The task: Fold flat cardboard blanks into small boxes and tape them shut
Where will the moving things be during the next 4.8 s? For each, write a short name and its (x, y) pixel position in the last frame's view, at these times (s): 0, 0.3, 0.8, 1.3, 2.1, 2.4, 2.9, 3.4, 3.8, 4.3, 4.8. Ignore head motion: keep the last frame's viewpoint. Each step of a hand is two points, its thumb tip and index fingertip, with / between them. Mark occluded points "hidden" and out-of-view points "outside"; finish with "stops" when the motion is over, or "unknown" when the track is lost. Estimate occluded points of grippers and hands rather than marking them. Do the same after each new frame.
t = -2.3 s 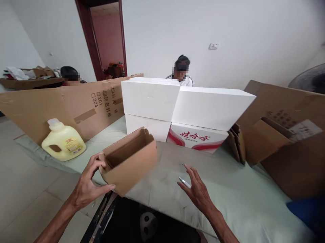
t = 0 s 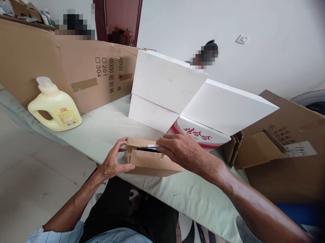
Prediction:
small brown cardboard box: (150, 159) (149, 160) (151, 161) (151, 161) (152, 161) (153, 161) (155, 160) (157, 159) (156, 159) (159, 157) (161, 160)
slim white utility knife: (154, 146) (147, 146) (188, 153) (188, 182) (208, 158) (199, 173) (187, 152) (198, 155) (186, 183) (206, 194) (206, 194)
left hand: (134, 164)/(130, 143) (133, 163)/(129, 142) (132, 163)/(128, 141) (131, 163)/(128, 145) (133, 162)/(129, 144) (133, 162)/(130, 145) (136, 161)/(133, 145) (138, 160)/(135, 141) (135, 161)/(135, 136) (147, 157)/(148, 145) (171, 156)/(171, 161)
right hand: (157, 145)/(165, 151) (156, 141)/(159, 149) (195, 147)/(200, 157) (193, 180)/(187, 180) (205, 156)/(208, 162) (201, 172)/(195, 174) (189, 149)/(194, 158) (200, 153)/(202, 160) (187, 181)/(181, 180) (171, 173)/(176, 158) (177, 165)/(174, 163)

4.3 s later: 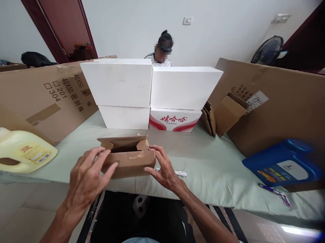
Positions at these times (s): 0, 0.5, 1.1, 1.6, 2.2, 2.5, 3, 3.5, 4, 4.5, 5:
small brown cardboard box: (129, 157) (129, 159) (78, 162) (100, 164) (125, 167) (125, 176) (125, 181) (123, 182) (123, 181) (123, 167) (125, 154)
strip of packing tape: (133, 157) (134, 155) (7, 131) (57, 115) (104, 142) (119, 150) (137, 161) (145, 160) (149, 149) (107, 144) (51, 130)
left hand: (116, 162)/(114, 149) (135, 152)/(138, 156) (13, 114)/(7, 129) (52, 110)/(55, 121) (100, 132)/(98, 128) (130, 172)/(132, 156) (142, 171)/(140, 165) (147, 160)/(136, 165) (157, 147)/(148, 154) (131, 114)/(119, 114) (67, 136)/(61, 140)
right hand: (145, 167)/(147, 151) (149, 157)/(147, 156) (144, 162)/(144, 166) (120, 159)/(121, 161) (133, 179)/(138, 178) (134, 194)/(140, 187) (148, 173)/(149, 161) (148, 171)/(145, 162) (145, 172)/(147, 153) (143, 150)/(142, 143) (141, 129)/(142, 125)

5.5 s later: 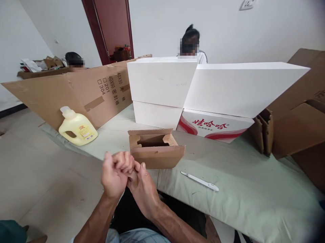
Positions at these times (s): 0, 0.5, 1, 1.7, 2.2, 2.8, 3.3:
small brown cardboard box: (155, 150) (155, 150) (155, 150) (155, 150) (155, 150) (159, 153) (158, 156)
left hand: (113, 150)/(116, 170) (120, 179)/(127, 158) (91, 172)/(95, 175) (89, 158)/(85, 163) (122, 160)/(118, 138) (136, 162)/(142, 140) (132, 161)/(148, 140)
right hand: (143, 164)/(123, 165) (124, 166)/(103, 159) unknown

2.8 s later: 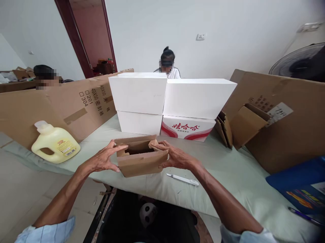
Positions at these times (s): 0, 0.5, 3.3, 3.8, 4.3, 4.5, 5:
small brown cardboard box: (142, 157) (142, 160) (232, 127) (229, 128) stops
slim white utility knife: (183, 180) (183, 180) (183, 180) (183, 180) (165, 169) (154, 162) (147, 153)
left hand: (121, 170)/(127, 147) (117, 169)/(132, 146) (132, 169)/(132, 169) (132, 169)/(133, 169) (130, 167)/(131, 171) (128, 166)/(128, 172) (119, 156)/(123, 157)
right hand: (158, 167)/(150, 145) (161, 172)/(148, 157) (236, 137)/(239, 141) (190, 165)/(189, 165) (172, 173)/(174, 173) (163, 165)/(165, 167) (153, 156)/(155, 157)

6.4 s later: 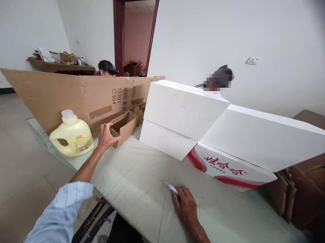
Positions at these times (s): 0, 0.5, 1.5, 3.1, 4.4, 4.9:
small brown cardboard box: (122, 128) (146, 183) (167, 200) (164, 215) (165, 210) (164, 210)
slim white utility knife: (174, 190) (185, 192) (217, 234) (217, 234) hidden hidden
left hand: (119, 137)/(113, 125) (125, 194)/(115, 161) (138, 213)/(139, 170) (141, 176)/(135, 190) (136, 199)/(128, 195) (135, 198)/(129, 198)
right hand: (174, 191)/(174, 192) (187, 196)/(184, 197) (183, 212)/(185, 193) (183, 214)/(190, 189) (191, 198)/(185, 182) (199, 198)/(186, 187)

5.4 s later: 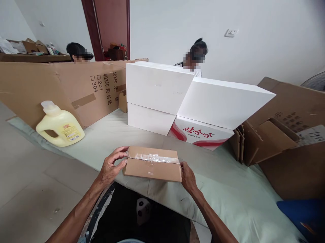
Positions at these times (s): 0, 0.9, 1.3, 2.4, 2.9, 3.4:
small brown cardboard box: (153, 164) (145, 163) (140, 163) (143, 162) (145, 165) (143, 175)
slim white utility knife: (181, 162) (146, 152) (121, 152) hidden (212, 195) (212, 195)
left hand: (128, 160)/(128, 158) (122, 161)/(123, 157) (122, 160)/(124, 155) (121, 159)/(124, 153) (124, 159)/(128, 156) (115, 167)/(109, 169)
right hand: (177, 164)/(178, 169) (163, 154)/(163, 161) (146, 153)/(154, 162) unknown

